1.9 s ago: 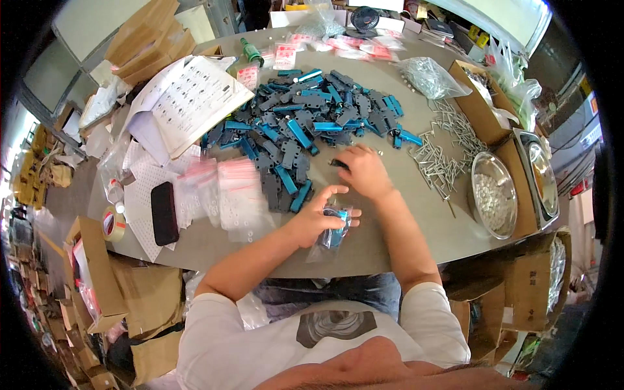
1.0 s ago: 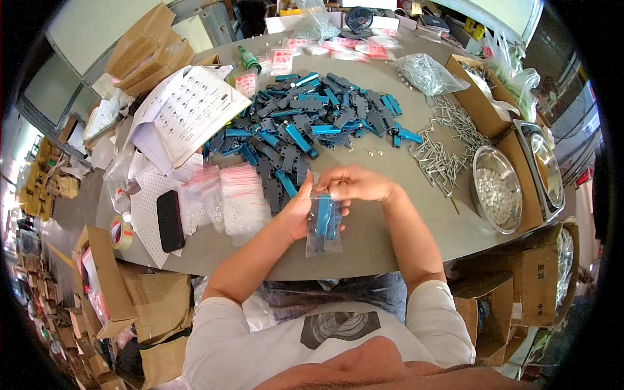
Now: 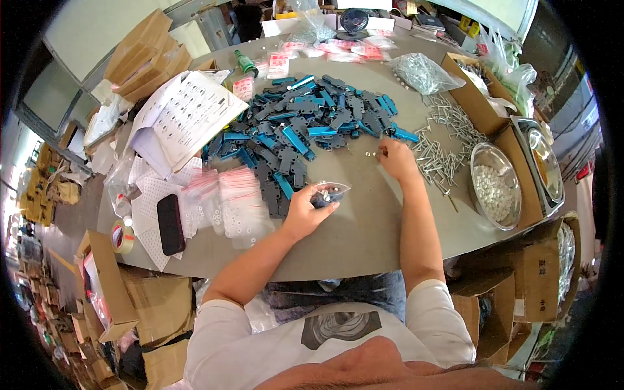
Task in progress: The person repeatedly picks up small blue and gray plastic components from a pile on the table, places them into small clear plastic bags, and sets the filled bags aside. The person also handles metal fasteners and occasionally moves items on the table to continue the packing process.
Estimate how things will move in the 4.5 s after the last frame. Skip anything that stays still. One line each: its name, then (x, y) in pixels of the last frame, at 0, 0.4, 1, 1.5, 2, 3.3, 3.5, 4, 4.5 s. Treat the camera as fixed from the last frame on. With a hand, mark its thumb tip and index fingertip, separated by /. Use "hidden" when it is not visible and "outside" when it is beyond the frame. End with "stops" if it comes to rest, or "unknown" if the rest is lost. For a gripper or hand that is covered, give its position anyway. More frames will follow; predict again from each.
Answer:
clear zip bag: (330, 195) (330, 196) (322, 195) (319, 194) (326, 195) (329, 202) (333, 202) (336, 212) (338, 215)
left hand: (336, 205)/(335, 189) (338, 206)/(335, 190) (332, 195)/(328, 180) (331, 195)/(327, 179) (336, 198)/(333, 184) (347, 210)/(346, 193) (343, 203)/(343, 190) (336, 197)/(336, 196) (335, 202)/(335, 202)
right hand: (381, 156)/(380, 150) (354, 167)/(354, 164) (333, 197)/(326, 183) (334, 196)/(328, 184) (447, 184)/(447, 176) (343, 201)/(341, 195) (349, 200)/(349, 194) (343, 202)/(346, 195) (348, 212)/(350, 205)

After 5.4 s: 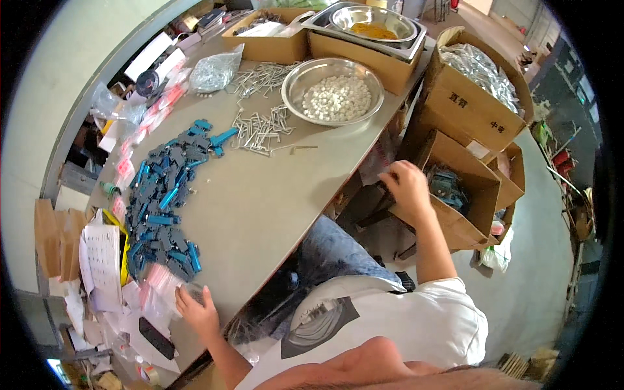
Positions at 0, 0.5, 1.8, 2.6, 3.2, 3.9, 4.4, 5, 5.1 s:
clear zip bag: (192, 294) (204, 295) (218, 253) (255, 253) (231, 247) (218, 263) (229, 253) (239, 258) (232, 259)
blue and gray plastic component: (194, 256) (194, 256) (194, 256) (198, 254) (181, 241) (198, 258) (205, 258) (224, 274) (216, 272)
blue and gray plastic component: hidden hidden hidden (179, 243) (179, 243) (179, 243) (179, 243) (197, 220) (193, 218)
left hand: (204, 290)/(185, 285) (246, 300)/(219, 293) (219, 251)/(212, 254) (264, 267)/(256, 242) (233, 247)/(232, 232) (211, 254)/(213, 240) (226, 249)/(226, 228) (222, 243)/(231, 228) (210, 240)/(225, 231)
right hand: (383, 176)/(392, 175) (317, 211)/(323, 207) (230, 262)/(213, 254) (208, 240)/(196, 225) (199, 229)/(182, 212) (216, 234)/(207, 237) (207, 230)/(202, 227) (213, 216)/(202, 208) (208, 214)/(202, 208)

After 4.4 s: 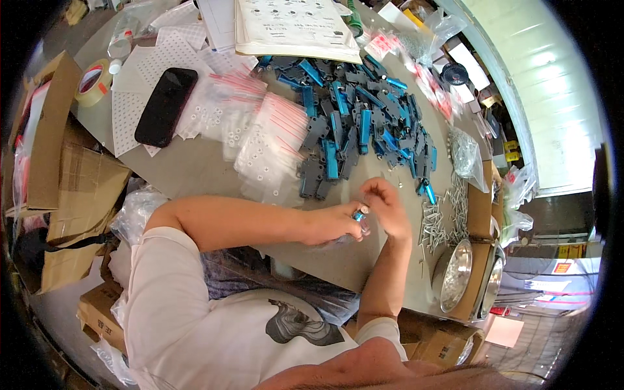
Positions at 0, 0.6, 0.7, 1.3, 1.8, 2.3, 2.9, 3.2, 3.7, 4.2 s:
clear zip bag: (346, 231) (341, 242) (341, 236) (338, 230) (334, 226) (343, 251) (342, 223) (341, 220) (346, 213) (350, 206)
blue and gray plastic component: (355, 219) (339, 244) (341, 236) (343, 235) hidden hidden hidden hidden hidden hidden
blue and gray plastic component: (349, 162) (374, 183) (382, 185) (366, 199) (341, 221) hidden hidden hidden hidden hidden
blue and gray plastic component: hidden hidden hidden (351, 142) (351, 142) (346, 145) (380, 176) (371, 190) (352, 211) (354, 203)
left hand: (363, 239)/(370, 222) (368, 233)/(368, 226) (369, 217)/(367, 222) (359, 174)/(368, 215) (348, 164)/(370, 208) (357, 259)/(367, 256) (368, 196)/(371, 215) (361, 178)/(372, 210) (365, 207)/(370, 200) (358, 215)/(365, 190)
right hand: (365, 198)/(365, 189) (366, 190)/(371, 173) (374, 190)/(374, 178) (373, 185)/(366, 175) (356, 209)/(355, 201) (343, 155)/(349, 145) (383, 180)/(389, 160) (376, 187)/(380, 166) (365, 202)/(364, 189) (367, 202)/(371, 190)

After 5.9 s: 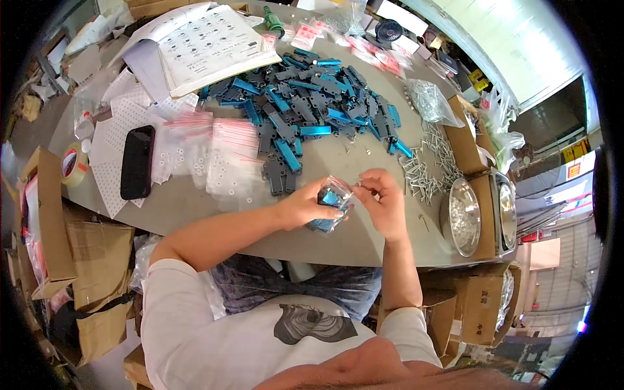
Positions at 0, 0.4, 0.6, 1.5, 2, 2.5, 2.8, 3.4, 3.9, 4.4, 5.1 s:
clear zip bag: (330, 205) (329, 206) (337, 198) (339, 204) (435, 277) hidden hidden hidden hidden hidden hidden
clear zip bag: hidden hidden hidden hidden hidden (259, 202) (267, 220) (277, 226) (323, 213) (333, 226) (338, 250)
left hand: (340, 215)/(348, 192) (343, 212)/(347, 186) (339, 193)/(343, 183) (337, 192)/(334, 191) (330, 203)/(328, 184) (287, 250)/(276, 214) (288, 265)/(286, 247) (283, 264)/(286, 262) (322, 220)/(318, 218) (327, 230)/(323, 223) (337, 274)/(351, 250)
right hand: (357, 190)/(360, 182) (350, 205)/(351, 197) (353, 199)/(356, 192) (358, 206)/(363, 201) (453, 281)/(453, 288) (425, 260)/(427, 262) (380, 247)/(383, 245) (351, 255)/(356, 252) (344, 255)/(349, 252) (346, 245)/(350, 234) (344, 220)/(343, 207)

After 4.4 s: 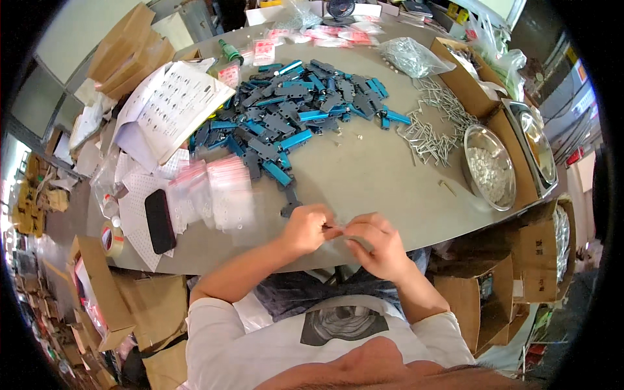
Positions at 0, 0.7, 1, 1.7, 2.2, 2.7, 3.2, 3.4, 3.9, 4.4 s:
clear zip bag: (337, 226) (350, 248) (349, 260) (326, 219) (331, 257) (326, 226) (318, 231) (314, 234) (316, 225) (315, 225)
blue and gray plastic component: (291, 210) (291, 210) (298, 213) (323, 200) (346, 231) (325, 203) (334, 203) (333, 202) (328, 199) hidden
blue and gray plastic component: (290, 193) (290, 193) (290, 193) (290, 193) (295, 182) (325, 155) (315, 184) (314, 192) (312, 202) (308, 217)
left hand: (337, 230)/(330, 225) (353, 273)/(366, 244) (344, 288)/(373, 252) (334, 209)/(340, 187) (347, 255)/(365, 229) (336, 214)/(343, 193) (331, 210)/(345, 198) (328, 210)/(345, 199) (320, 187)/(339, 183) (316, 183)/(338, 200)
right hand: (352, 242)/(350, 231) (346, 217)/(342, 204) (313, 218)/(296, 202) (328, 175)/(325, 168) (306, 191)/(296, 168) (338, 151)/(334, 134) (327, 177)/(320, 166) (327, 182)/(320, 175) (332, 187)/(322, 178) (322, 189)/(319, 185)

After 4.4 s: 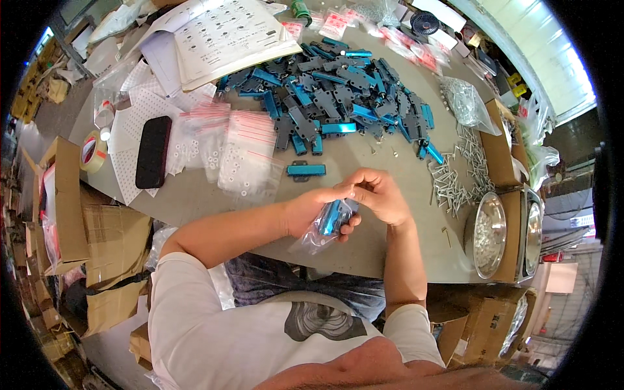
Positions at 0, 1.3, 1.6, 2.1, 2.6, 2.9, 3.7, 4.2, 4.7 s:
clear zip bag: (326, 224) (318, 224) (320, 219) (331, 253) (333, 218) (328, 217) (333, 209) (333, 213) (330, 215)
blue and gray plastic component: (331, 217) (313, 228) (308, 225) (313, 259) (318, 224) (317, 223) hidden hidden hidden
blue and gray plastic component: (306, 171) (306, 171) (306, 171) (300, 171) (366, 163) (352, 181) (339, 216) (339, 222) (338, 221)
left hand: (346, 184)/(358, 209) (348, 186)/(352, 176) (346, 177)/(354, 174) (365, 236)/(369, 247) (354, 185)/(362, 201) (351, 183)/(359, 198) (349, 190)/(361, 193) (350, 199)/(359, 199) (348, 185)/(359, 200)
right hand: (348, 191)/(345, 186) (364, 174)/(362, 166) (349, 201)/(344, 193) (328, 177)/(324, 161) (363, 175)/(373, 141) (362, 173)/(361, 160) (389, 159)/(388, 152) (355, 164)/(353, 158) (353, 187)/(345, 182)

